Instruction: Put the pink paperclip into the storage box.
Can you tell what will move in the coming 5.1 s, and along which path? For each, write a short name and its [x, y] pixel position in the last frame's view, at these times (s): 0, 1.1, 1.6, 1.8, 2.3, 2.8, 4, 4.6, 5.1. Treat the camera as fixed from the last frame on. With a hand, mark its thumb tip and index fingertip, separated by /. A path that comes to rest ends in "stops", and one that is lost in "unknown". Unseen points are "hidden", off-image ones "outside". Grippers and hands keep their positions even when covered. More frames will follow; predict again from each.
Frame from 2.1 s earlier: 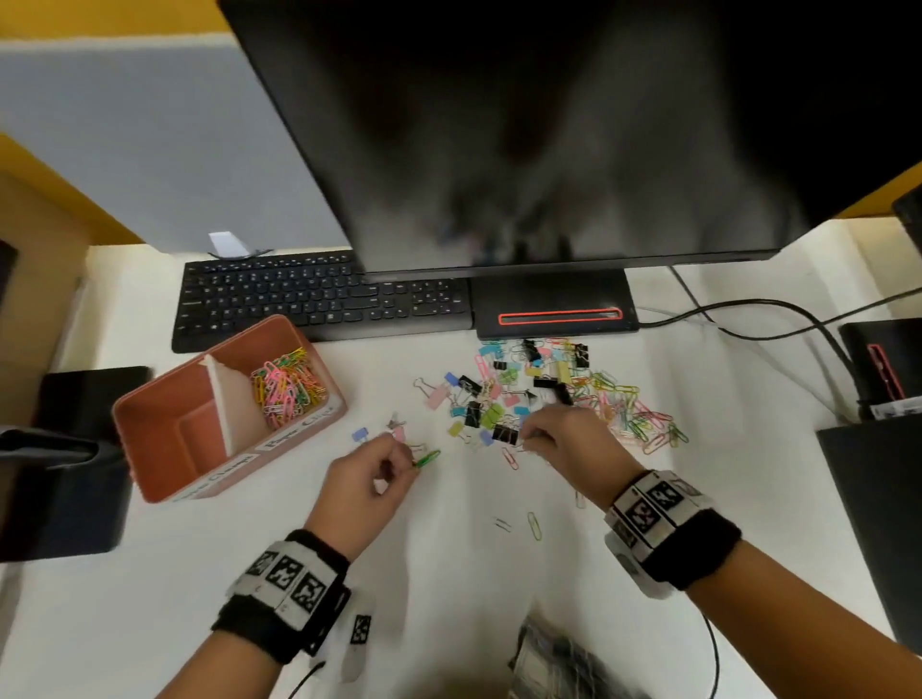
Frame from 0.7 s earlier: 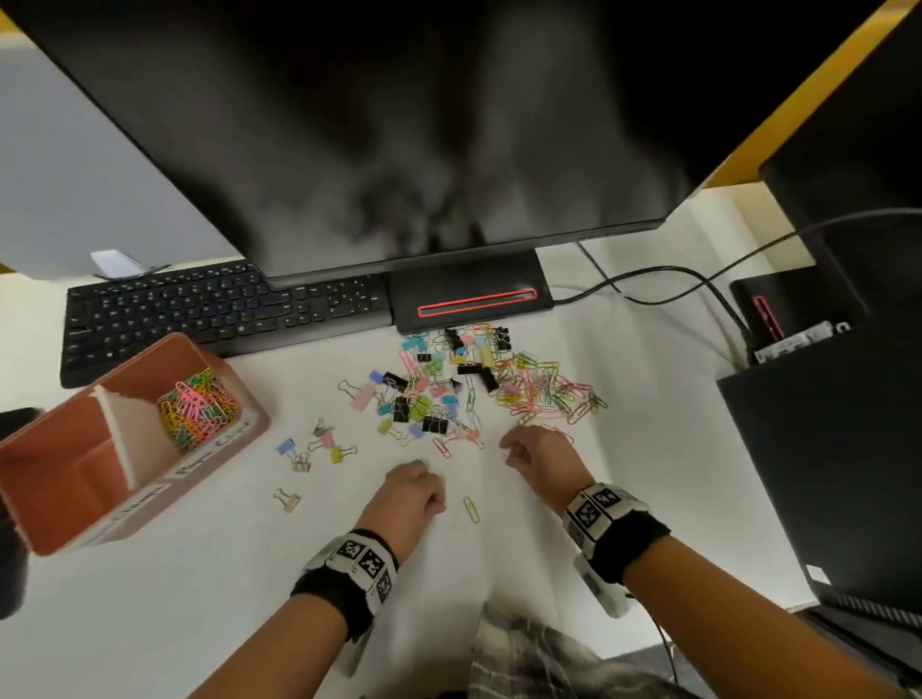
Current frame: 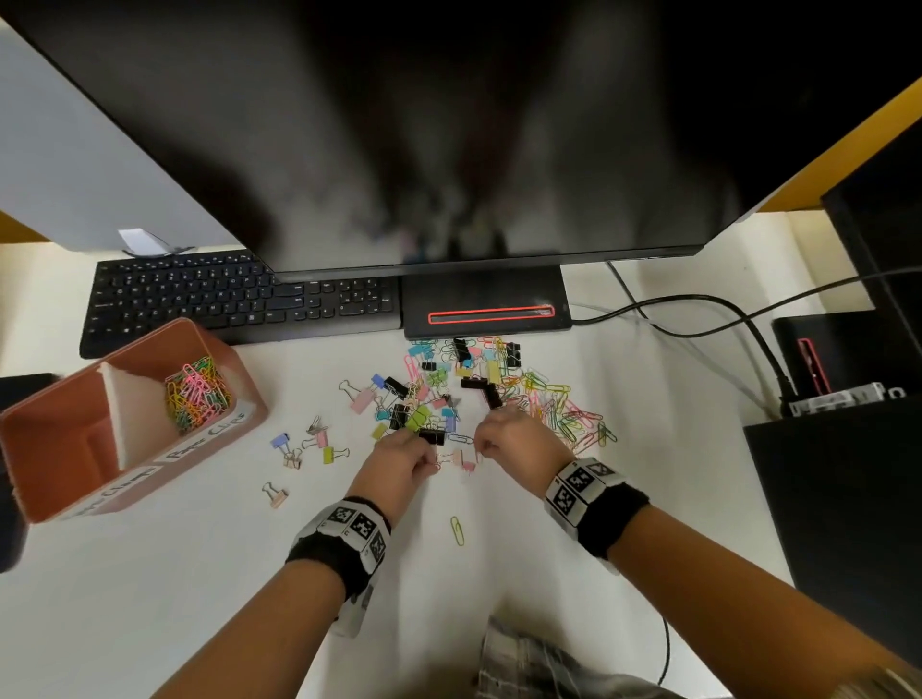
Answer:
bunch of yellow and pink paperclips: hidden [518, 424] [511, 436] [510, 445] [568, 476] [558, 451] [293, 392] hidden hidden
left hand: [432, 464]/[431, 465] [456, 434]/[462, 432] [458, 433]/[467, 433] [467, 456]/[474, 454] [466, 509]/[467, 507] [516, 459]/[526, 420] [202, 405]/[202, 402] [314, 421]/[317, 372] [446, 376]/[425, 342]
right hand: [485, 447]/[479, 449] [534, 437]/[523, 418] [520, 443]/[514, 431] [516, 446]/[515, 441] [576, 489]/[572, 482] [560, 462]/[561, 448] [292, 402]/[299, 400] [345, 401]/[349, 382] [488, 358]/[496, 342]

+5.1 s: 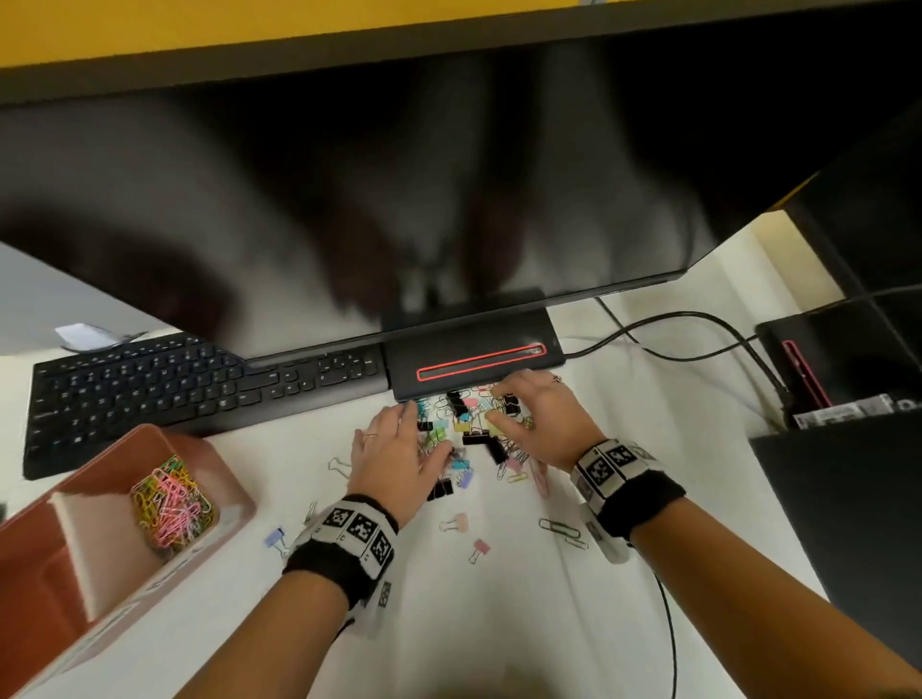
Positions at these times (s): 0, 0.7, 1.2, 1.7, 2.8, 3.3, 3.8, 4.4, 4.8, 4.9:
left hand: [447, 439]/[417, 402] [435, 479]/[418, 445] [453, 450]/[441, 399] [423, 499]/[406, 440] [370, 446]/[384, 447] [364, 486]/[371, 467] [360, 472]/[364, 475] [352, 477]/[362, 465] [354, 485]/[354, 484] [361, 494]/[363, 485]
right hand: [489, 414]/[493, 393] [490, 435]/[486, 417] [452, 445]/[453, 403] [505, 439]/[496, 420] [509, 435]/[500, 439] [471, 456]/[462, 455] [487, 460]/[487, 465] [493, 448]/[485, 451] [428, 508]/[412, 510] [432, 515]/[415, 514]

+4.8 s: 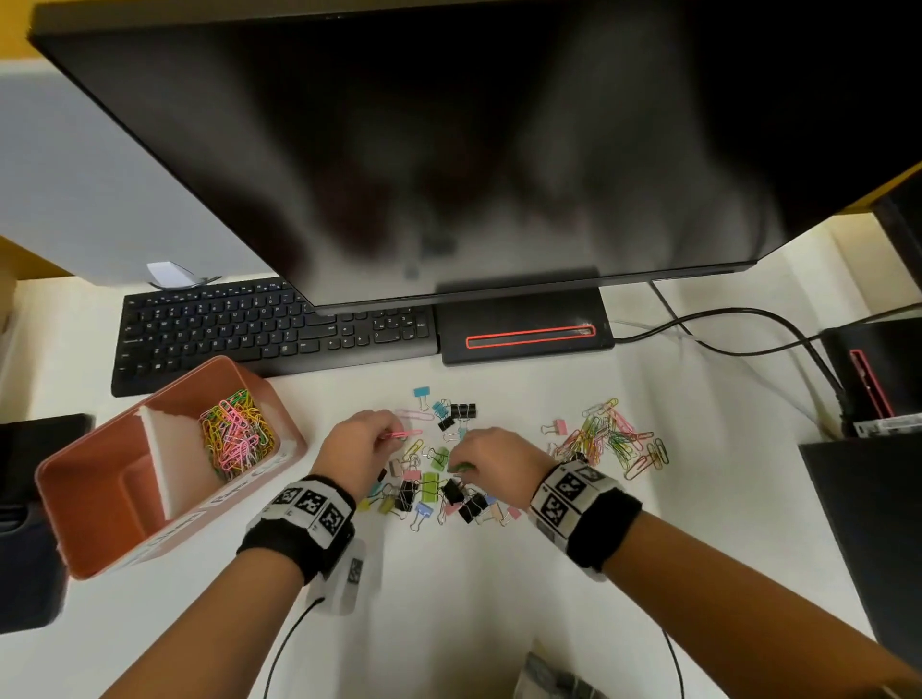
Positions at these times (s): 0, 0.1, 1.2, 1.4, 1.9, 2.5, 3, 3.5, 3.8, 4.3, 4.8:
pink paperclip: [398, 434] [401, 440] [385, 441] [370, 461] [255, 468] hidden hidden hidden hidden hidden hidden
black binder clip: hidden hidden [405, 499] [405, 499] [405, 499] [405, 499] [405, 499] [444, 507] [412, 517] hidden hidden
left hand: [399, 438]/[398, 436] [404, 447]/[406, 439] [392, 444]/[387, 448] [379, 467]/[374, 472] [274, 472]/[261, 480] [242, 490]/[254, 470] [387, 521]/[386, 509] [455, 525]/[439, 492] [403, 523]/[409, 519] [405, 422]/[415, 406] [422, 417]/[432, 420]
right hand: [466, 468]/[450, 468] [469, 475]/[451, 473] [483, 476]/[475, 468] [464, 486]/[459, 483] [461, 488]/[462, 496] [313, 459]/[325, 433] [444, 500]/[449, 494] [464, 496]/[443, 484] [446, 495]/[441, 499] [436, 505]/[432, 502] [536, 477]/[523, 468]

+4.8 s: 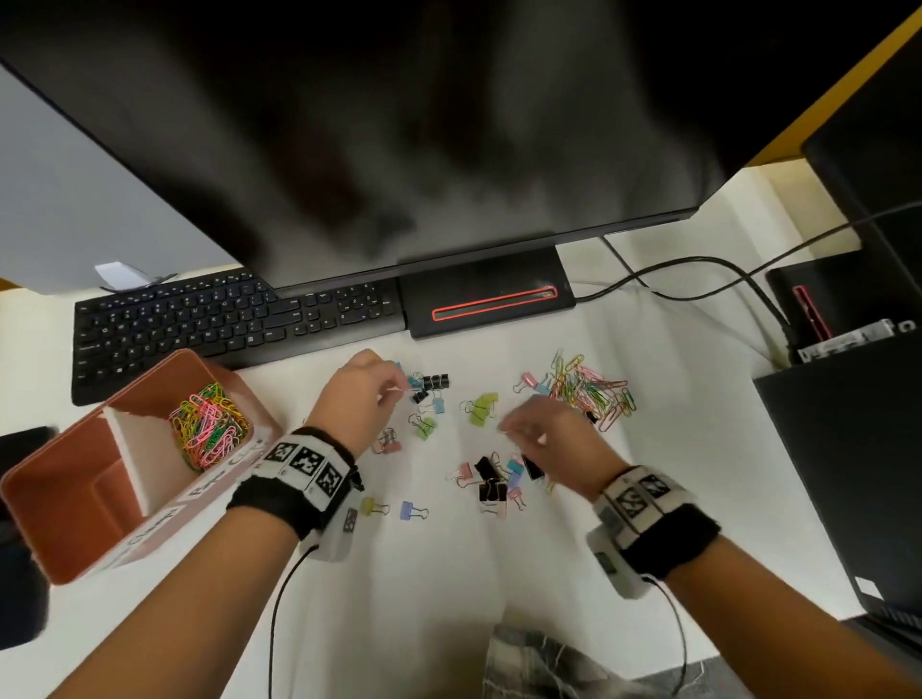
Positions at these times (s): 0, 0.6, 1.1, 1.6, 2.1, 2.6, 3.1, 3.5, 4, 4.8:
bunch of green paperclips: hidden hidden [568, 460] [578, 442] [355, 405] hidden hidden hidden hidden hidden
bunch of pink paperclips: hidden hidden hidden hidden hidden hidden hidden [579, 450] [618, 381] [623, 378]
left hand: [395, 389]/[405, 390] [516, 493]/[512, 499] [527, 473]/[528, 476] [525, 450]/[529, 447] [271, 430]/[269, 421] [129, 396]/[173, 398] [510, 462]/[510, 440] [559, 440]/[546, 419] [533, 431]/[536, 426] [559, 470]/[567, 447]
right hand: [511, 433]/[497, 427] [579, 472]/[581, 473] [586, 462]/[577, 452] [588, 445]/[583, 441] [369, 412]/[359, 401] [242, 409]/[240, 400] [591, 483]/[594, 432] [586, 458]/[581, 449] [619, 403]/[612, 405] [613, 386]/[611, 378]

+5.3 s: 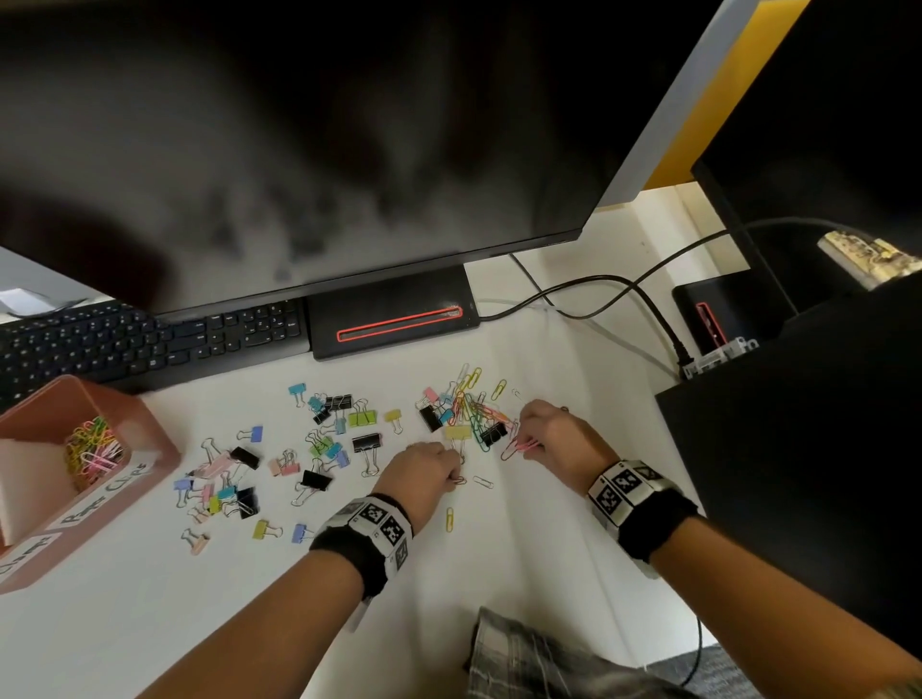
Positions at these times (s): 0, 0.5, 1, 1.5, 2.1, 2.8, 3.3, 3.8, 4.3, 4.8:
bunch of pink paperclips: [521, 447] [502, 443] [509, 426] [510, 433] [420, 438] hidden hidden hidden hidden hidden
yellow paperclip: [449, 519] [449, 519] [449, 519] [455, 517] [399, 492] hidden hidden hidden hidden hidden
yellow binder clip: [457, 432] [457, 432] [457, 432] [457, 432] [457, 432] [457, 432] [450, 442] [442, 452] [412, 466] [412, 466]
left hand: [453, 474]/[453, 470] [434, 470]/[442, 470] [431, 470]/[437, 470] [453, 511]/[454, 506] [384, 494]/[397, 480] [19, 477]/[29, 450] [359, 479]/[363, 454] [369, 465]/[376, 439] [355, 487]/[365, 470] [358, 477]/[370, 475]
right hand: [528, 453]/[522, 447] [512, 442]/[512, 436] [515, 432]/[515, 431] [514, 438]/[515, 435] [429, 438]/[430, 436] [26, 434]/[36, 417] [451, 462]/[452, 419] [442, 458]/[447, 444] [463, 402]/[445, 395] [462, 426]/[450, 415]

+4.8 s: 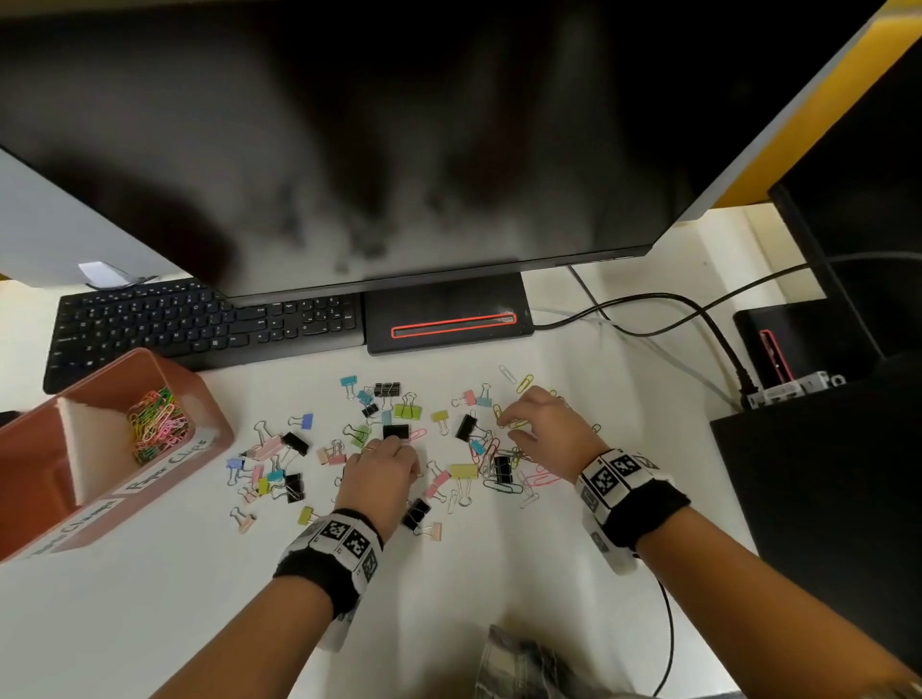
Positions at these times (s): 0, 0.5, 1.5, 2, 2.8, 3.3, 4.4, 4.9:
left hand: [402, 473]/[414, 474] [414, 435]/[416, 434] [458, 489]/[453, 487] [445, 484]/[449, 478] [466, 457]/[466, 464] [489, 412]/[482, 420] [444, 431]/[451, 411] [477, 433]/[477, 435]
right hand: [511, 434]/[498, 422] [489, 457]/[491, 448] [502, 464]/[492, 442] [510, 470]/[498, 450] [558, 423]/[556, 420] [516, 390]/[512, 389] [525, 396]/[518, 391] [523, 403]/[513, 403]

